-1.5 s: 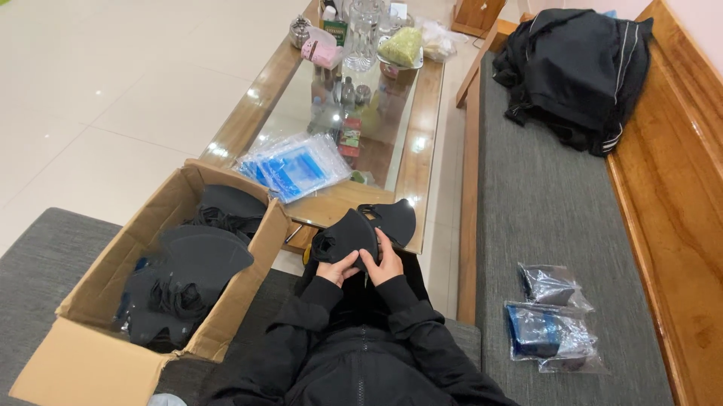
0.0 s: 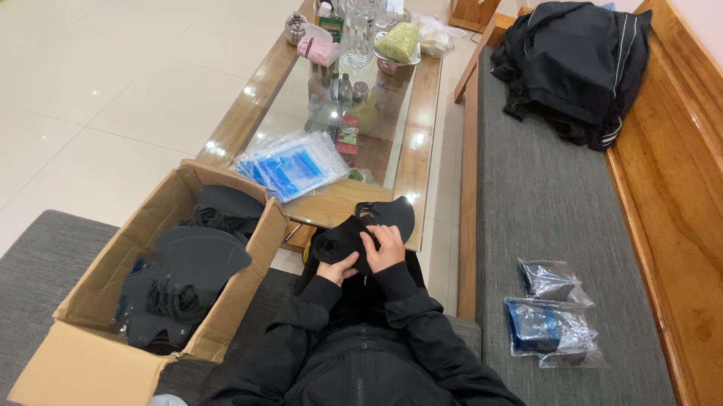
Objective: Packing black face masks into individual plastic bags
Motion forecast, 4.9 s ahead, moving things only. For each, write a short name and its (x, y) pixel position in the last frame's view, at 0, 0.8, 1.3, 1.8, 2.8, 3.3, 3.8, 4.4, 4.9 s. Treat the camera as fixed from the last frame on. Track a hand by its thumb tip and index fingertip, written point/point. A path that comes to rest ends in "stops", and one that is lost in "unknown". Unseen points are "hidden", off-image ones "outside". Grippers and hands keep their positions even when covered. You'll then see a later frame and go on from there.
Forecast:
black face mask: (345, 241) (351, 234) (389, 215) (389, 214) (395, 216) stops
right hand: (361, 233)/(366, 232) (376, 233)/(378, 228) (403, 228)/(407, 226) (395, 230)/(405, 220) (365, 244)/(378, 225) (367, 243)/(382, 219) (370, 235)/(370, 223) (363, 249)/(365, 244) (367, 243)/(368, 238)

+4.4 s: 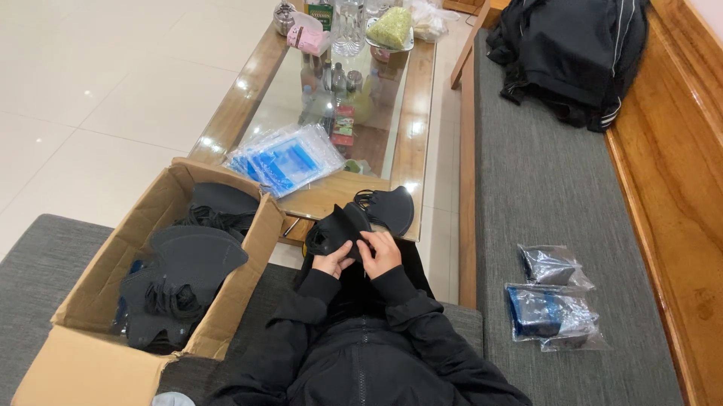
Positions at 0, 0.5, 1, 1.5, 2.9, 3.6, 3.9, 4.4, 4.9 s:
black face mask: (336, 230) (335, 231) (387, 202) stops
black face mask: hidden hidden hidden hidden hidden (341, 239) (341, 239) (340, 239) (332, 226)
left hand: (352, 243)/(337, 236) (354, 241)/(339, 232) (349, 238)/(332, 231) (350, 241)/(339, 233) (359, 249)/(339, 237) (362, 253)/(341, 237) (363, 254)/(342, 238) (360, 254)/(341, 239) (347, 238)/(331, 231)
right hand: (358, 240)/(361, 235) (363, 234)/(363, 229) (399, 216)/(401, 218) (401, 217)/(409, 214) (359, 233)/(370, 210) (360, 218)/(361, 216) (359, 219)/(359, 205) (360, 219)/(356, 217) (353, 242)/(355, 237)

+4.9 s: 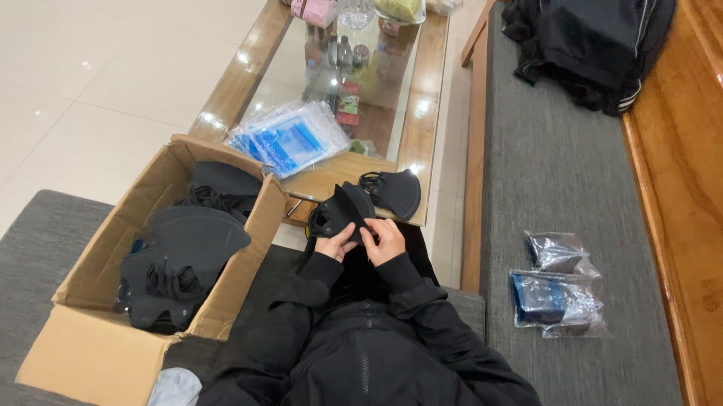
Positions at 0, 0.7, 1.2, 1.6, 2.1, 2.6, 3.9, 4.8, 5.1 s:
stack of black face masks: (343, 213) (340, 213) (340, 212) (345, 215) (346, 216) (350, 219) (348, 231) (345, 219) (344, 220)
black face mask: (340, 211) (394, 187) stops
left hand: (355, 223)/(338, 215) (350, 222)/(336, 211) (352, 222)/(337, 211) (355, 225)/(339, 214) (364, 228)/(341, 216) (368, 231)/(346, 218) (372, 244)/(357, 230) (362, 232)/(343, 218) (359, 227)/(343, 216)
right hand: (362, 227)/(363, 222) (408, 201)/(409, 202) (411, 203)/(423, 199) (403, 208)/(410, 198) (376, 214)/(385, 200) (372, 224)/(381, 200) (370, 210)/(379, 213) (372, 224)/(371, 219) (383, 211)/(384, 205)

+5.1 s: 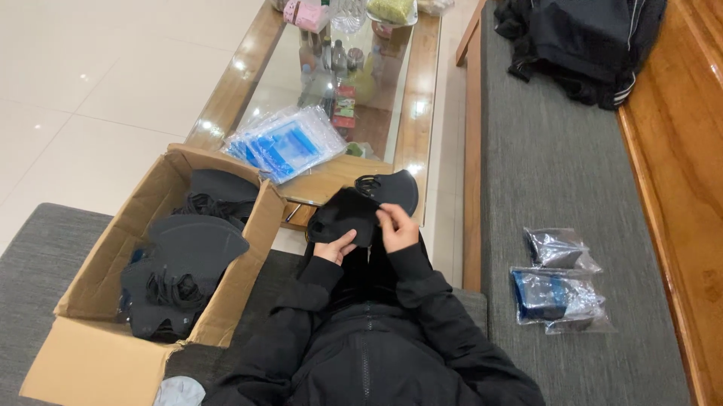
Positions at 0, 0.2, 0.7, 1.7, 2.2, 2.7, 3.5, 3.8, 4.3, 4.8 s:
black face mask: (348, 214) (385, 184) (389, 190) (391, 186) (394, 186) (394, 186) (394, 186) (394, 186) (394, 186) hidden
black face mask: hidden hidden hidden hidden hidden hidden (348, 221) (340, 215) (341, 214) (393, 185)
left hand: (356, 228)/(341, 218) (353, 228)/(339, 219) (351, 227)/(341, 219) (358, 226)/(343, 216) (364, 229)/(349, 219) (365, 230)/(350, 220) (371, 235)/(356, 223) (360, 222)/(342, 215) stops
right hand: (379, 211)/(380, 205) (397, 202)/(401, 202) (405, 205)/(410, 205) (392, 201)/(397, 192) (370, 219)/(377, 194) (365, 209)/(375, 183) (364, 205)/(374, 209) (364, 218)/(366, 212) (370, 217)/(370, 211) (403, 201)/(403, 202)

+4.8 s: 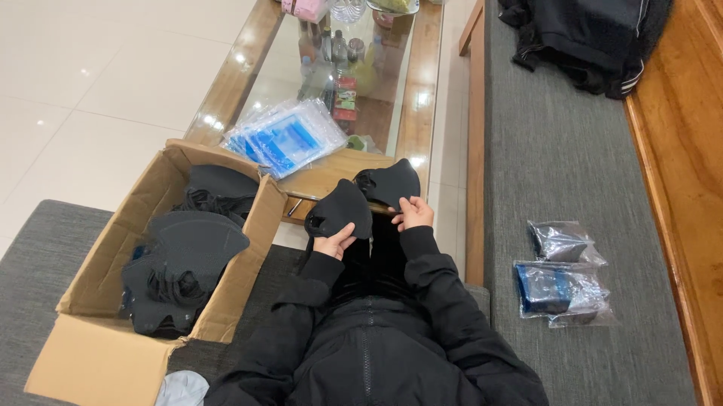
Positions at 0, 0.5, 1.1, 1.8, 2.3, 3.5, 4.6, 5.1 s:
black face mask: hidden hidden hidden hidden (349, 221) (335, 218) (388, 183) (390, 188)
left hand: (354, 222)/(339, 214) (352, 222)/(337, 214) (357, 226)/(337, 217) (360, 227)/(343, 218) (367, 238)/(351, 222) (356, 231)/(339, 219) stops
right hand: (401, 199)/(401, 200) (404, 198)/(414, 191) (396, 203)/(405, 189) (360, 223)/(372, 197) (366, 215)/(373, 187) (360, 228)/(363, 222) (402, 198)/(403, 202) (404, 202)/(418, 194)

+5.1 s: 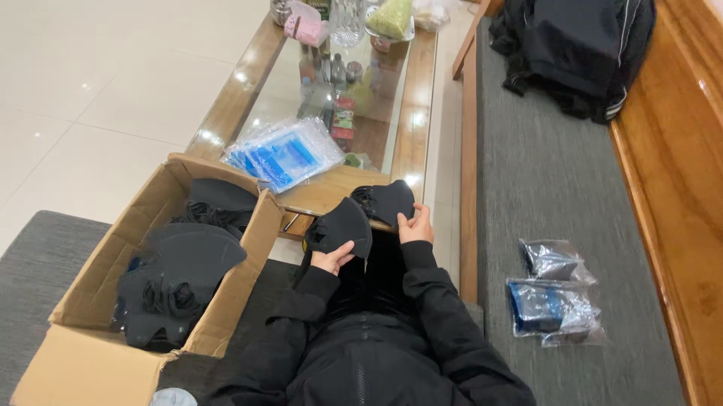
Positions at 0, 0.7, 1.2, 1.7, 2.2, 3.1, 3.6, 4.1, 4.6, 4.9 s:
black face mask: hidden hidden hidden (352, 238) (349, 239) (336, 233) (382, 195) (386, 201) stops
left hand: (353, 239)/(333, 231) (360, 242)/(339, 232) (364, 247)/(342, 233) (368, 256)/(357, 245) (368, 256)/(357, 243) (361, 243)/(346, 231) (355, 239)/(337, 230) stops
right hand: (401, 215)/(414, 207) (396, 216)/(403, 206) (369, 237)/(379, 211) (370, 230)/(372, 210) (367, 229)/(372, 232) (363, 239)/(363, 237) (391, 213)/(391, 217) (402, 214)/(413, 207) (399, 218)/(411, 205) (391, 213)/(400, 203)

